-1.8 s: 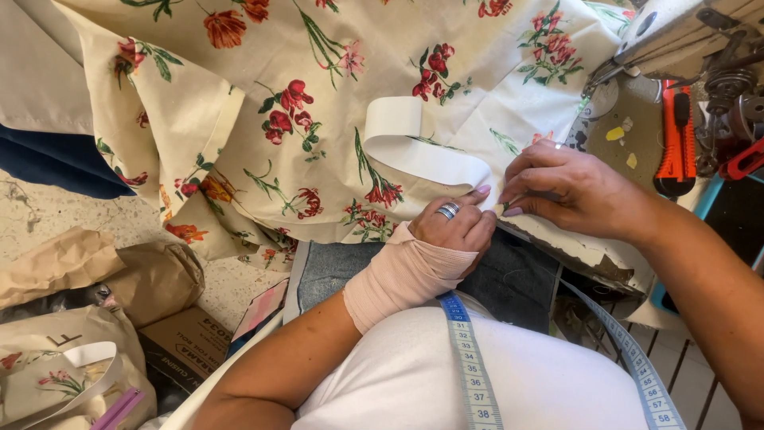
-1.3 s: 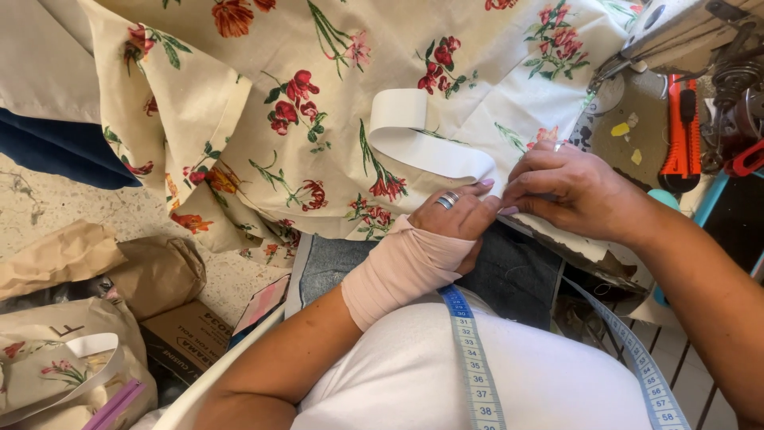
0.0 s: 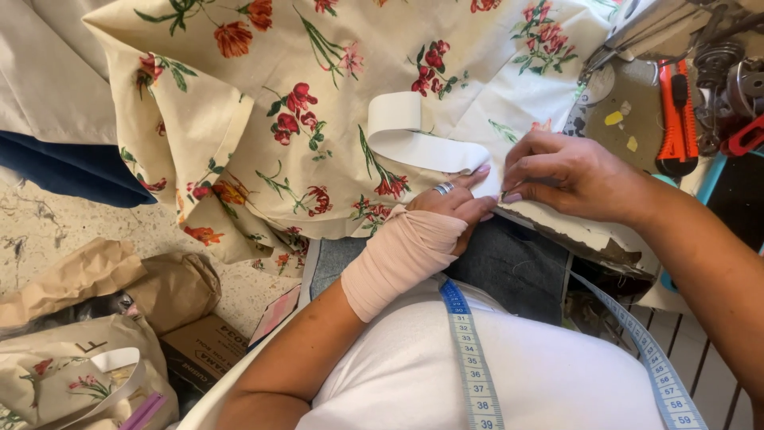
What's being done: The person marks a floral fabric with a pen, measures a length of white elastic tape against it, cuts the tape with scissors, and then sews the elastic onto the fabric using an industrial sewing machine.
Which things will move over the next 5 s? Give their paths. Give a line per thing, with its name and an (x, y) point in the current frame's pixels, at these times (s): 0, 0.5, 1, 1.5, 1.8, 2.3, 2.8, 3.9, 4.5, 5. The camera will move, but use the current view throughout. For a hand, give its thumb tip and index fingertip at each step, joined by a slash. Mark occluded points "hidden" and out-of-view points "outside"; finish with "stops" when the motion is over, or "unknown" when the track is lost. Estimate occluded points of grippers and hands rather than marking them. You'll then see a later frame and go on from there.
cream floral fabric: (332, 113) (330, 107) (332, 105) (358, 90) (398, 48) (405, 29) (408, 23) (391, 65) (366, 80) (363, 76)
curled white elastic tape: (413, 146) (412, 145) (412, 143) (430, 142) (457, 111) (502, 105) (511, 80) (504, 88) (489, 98) (479, 96)
left hand: (474, 211)/(495, 196) (467, 210)/(479, 209) (478, 200)/(494, 194) (483, 215)/(500, 203) (563, 178)/(564, 170) (574, 168)/(588, 58) (585, 129)/(595, 23) (490, 217)/(505, 189) (535, 211)/(540, 194) (542, 191)/(526, 194)
right hand: (513, 196)/(505, 190) (516, 184)/(507, 182) (511, 181)/(508, 180) (506, 206)/(509, 191) (545, 210)/(548, 208) (560, 203)/(569, 198) (579, 156)/(582, 152) (587, 169)/(570, 144) (567, 157)/(562, 153) (556, 164)/(547, 159)

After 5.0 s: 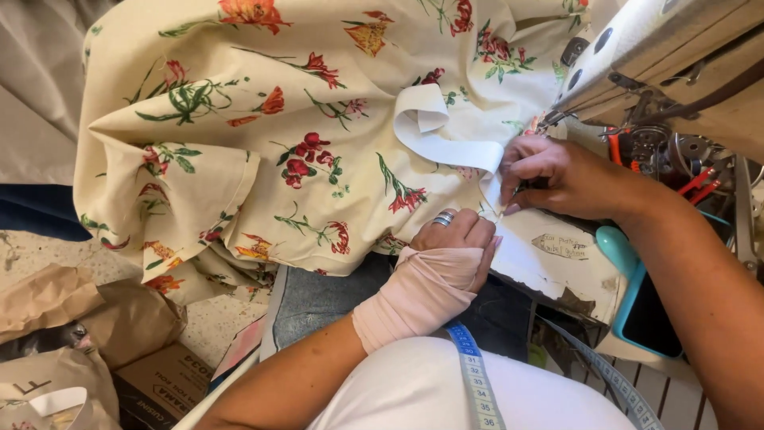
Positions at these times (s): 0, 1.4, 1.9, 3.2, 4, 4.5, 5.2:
cream floral fabric: (322, 119) (325, 122) (324, 119) (327, 113) (346, 100) (351, 93) (353, 92)
curled white elastic tape: (434, 145) (440, 148) (442, 144) (444, 143) (456, 133) (467, 127) (475, 123)
left hand: (496, 238)/(482, 240) (493, 246)/(498, 221) (488, 242)/(483, 236) (500, 253)/(476, 242) (509, 202)/(520, 191) (522, 206)/(533, 196) (523, 212)/(535, 195)
right hand: (510, 211)/(502, 206) (516, 213)/(509, 200) (514, 213)/(502, 201) (491, 246)/(486, 222) (516, 247)/(507, 232) (515, 252)/(505, 236) (520, 241)/(519, 237)

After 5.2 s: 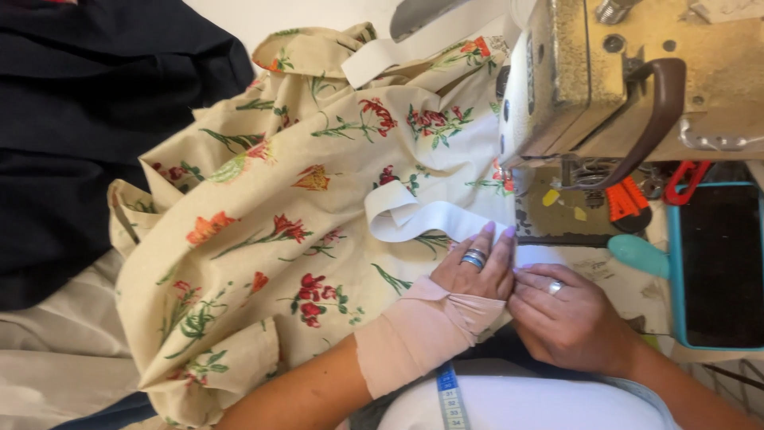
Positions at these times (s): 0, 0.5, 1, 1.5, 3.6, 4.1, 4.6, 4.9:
cream floral fabric: (310, 233) (310, 230) (309, 227) (311, 227) (304, 218) (309, 216) (319, 223) (325, 274)
curled white elastic tape: (420, 217) (425, 197) (425, 190) (430, 183) (428, 157) (435, 149) (441, 147) (438, 168)
left hand: (508, 265)/(514, 241) (504, 237)/(510, 222) (502, 220)/(497, 193) (496, 249)/(521, 214) (505, 211)/(509, 202) (500, 220)/(515, 200) (491, 256)/(518, 206) (475, 412)/(501, 388)
right hand: (508, 310)/(508, 301) (508, 278)/(500, 270) (514, 249)/(498, 244) (515, 256)/(500, 256) unknown

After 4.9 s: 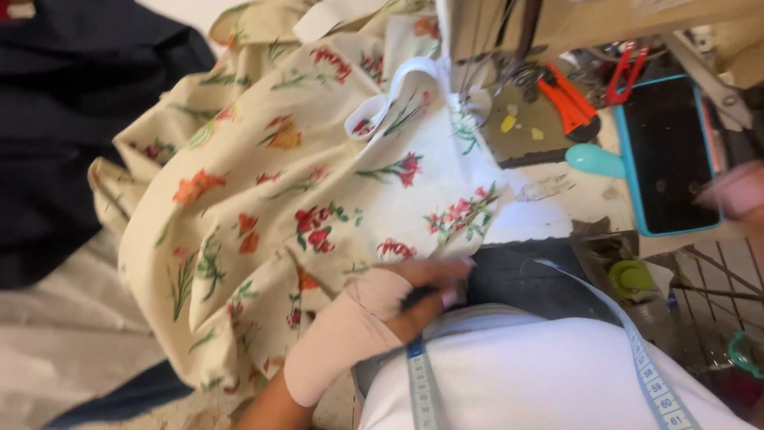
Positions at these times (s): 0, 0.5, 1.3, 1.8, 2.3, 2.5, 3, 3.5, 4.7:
cream floral fabric: (292, 191) (289, 216) (289, 198) stops
left hand: (448, 296)/(469, 271) (438, 240)/(424, 184) (473, 250)/(473, 207) (461, 232)/(472, 188) (459, 227)/(458, 192) (453, 220)/(455, 201) (459, 208)/(455, 214) (465, 207)/(461, 187) (473, 198)/(459, 207)
right hand: (640, 290)/(601, 280) (382, 321)/(371, 324) (493, 149)/(464, 140) (480, 145)/(471, 150) (481, 157)/(470, 162) (472, 151)/(462, 152) (477, 164)/(471, 161) (466, 168)/(465, 162) (465, 172)/(462, 158)

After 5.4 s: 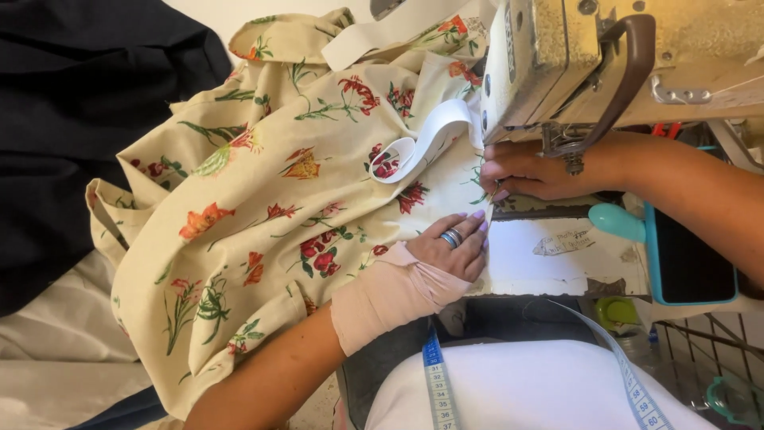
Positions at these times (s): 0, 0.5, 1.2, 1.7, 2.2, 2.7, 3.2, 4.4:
cream floral fabric: (298, 215) (295, 210) (302, 204) (302, 206) (302, 201) (304, 195) (303, 206) (304, 219)
left hand: (487, 254)/(486, 248) (492, 258)/(489, 254) (496, 251)/(489, 248) (499, 244)/(492, 241) (499, 220)/(497, 223) (504, 211)/(503, 211) (462, 188)/(486, 180) (472, 272)/(472, 245)
right hand: (499, 193)/(488, 190) (492, 181)/(491, 182) (515, 166)/(474, 162) (500, 151)/(516, 153) (485, 165)/(540, 158) (519, 168)/(532, 178) (528, 197)/(518, 192) (516, 177)/(490, 172)

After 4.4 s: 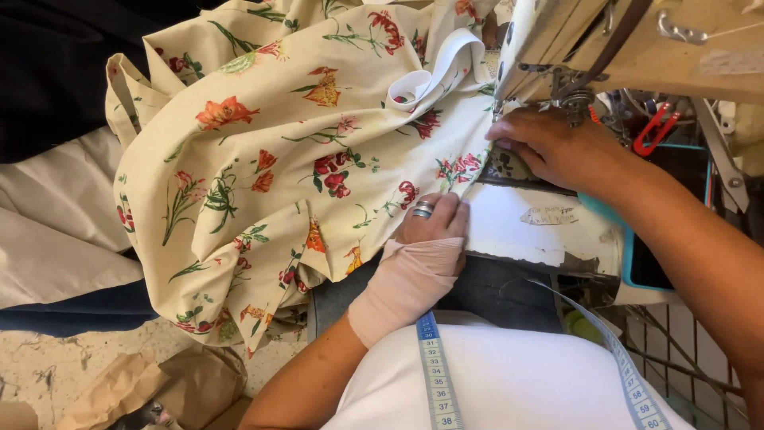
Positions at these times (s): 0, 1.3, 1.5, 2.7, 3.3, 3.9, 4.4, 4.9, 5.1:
cream floral fabric: (310, 149) (309, 147) (310, 147) (311, 128) (311, 126) (319, 113) (316, 115) (321, 110) (319, 120)
left hand: (459, 230)/(464, 203) (459, 227)/(459, 202) (463, 209)/(453, 205) (474, 197)/(471, 200) (487, 185)/(472, 193) (506, 177)/(489, 184) (498, 158)/(498, 170) (510, 148)/(501, 155) (498, 154)/(499, 153)
right hand: (517, 148)/(493, 139) (484, 174)/(484, 172) (483, 176)/(490, 170) (493, 127)/(487, 137) (475, 174)/(513, 160) (491, 143)/(538, 138) (500, 134)/(535, 145) (524, 166)/(524, 165) (519, 169)/(523, 170)

